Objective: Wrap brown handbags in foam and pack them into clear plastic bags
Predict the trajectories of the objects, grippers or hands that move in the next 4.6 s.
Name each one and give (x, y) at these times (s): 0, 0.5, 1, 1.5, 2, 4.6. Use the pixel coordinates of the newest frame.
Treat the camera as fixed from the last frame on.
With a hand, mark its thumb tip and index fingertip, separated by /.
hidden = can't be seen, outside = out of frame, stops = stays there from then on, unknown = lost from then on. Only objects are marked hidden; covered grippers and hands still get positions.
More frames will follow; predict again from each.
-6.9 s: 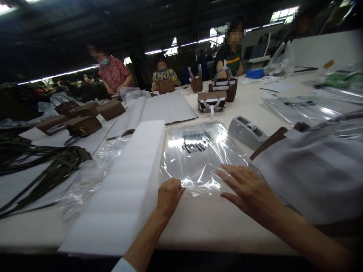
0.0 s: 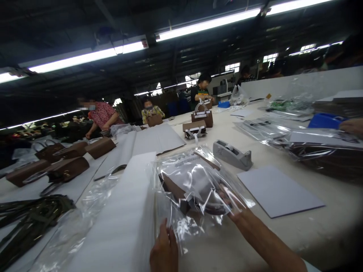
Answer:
clear plastic bag: (194, 195) (187, 192) (183, 189) (183, 189) (183, 189) (189, 186)
brown handbag in white wrap: (192, 185) (186, 178) stops
white cardboard sheet: (279, 190) (279, 190) (279, 190) (274, 184) (274, 182) hidden
right hand: (225, 203)/(221, 190) (213, 191)/(212, 186) (275, 215)/(274, 194) (275, 179)/(274, 172) (270, 177)/(267, 170) unknown

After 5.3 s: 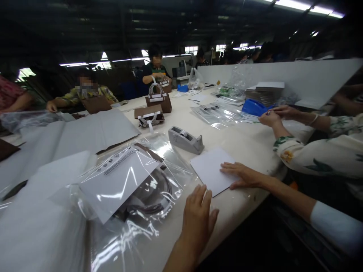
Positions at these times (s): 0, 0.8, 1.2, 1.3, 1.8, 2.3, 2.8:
clear plastic bag: (126, 198) (126, 198) (131, 199) (129, 197) (135, 197) (141, 196) (133, 200)
brown handbag in white wrap: (129, 187) (129, 187) (134, 185) (132, 182) (132, 177) (132, 173) (132, 185)
white cardboard sheet: (216, 170) (226, 159) (242, 266) (211, 265) (186, 222) (156, 188) (142, 195)
left hand: (214, 210)/(213, 193) (222, 195)/(222, 183) (154, 210)/(155, 209) (156, 205)/(156, 205) unknown
right hand: (231, 189)/(220, 171) (244, 166)/(233, 161) (252, 238)/(242, 230) (234, 242)/(224, 234) (210, 220)/(207, 212) (162, 190)/(163, 186) (158, 191)/(158, 191)

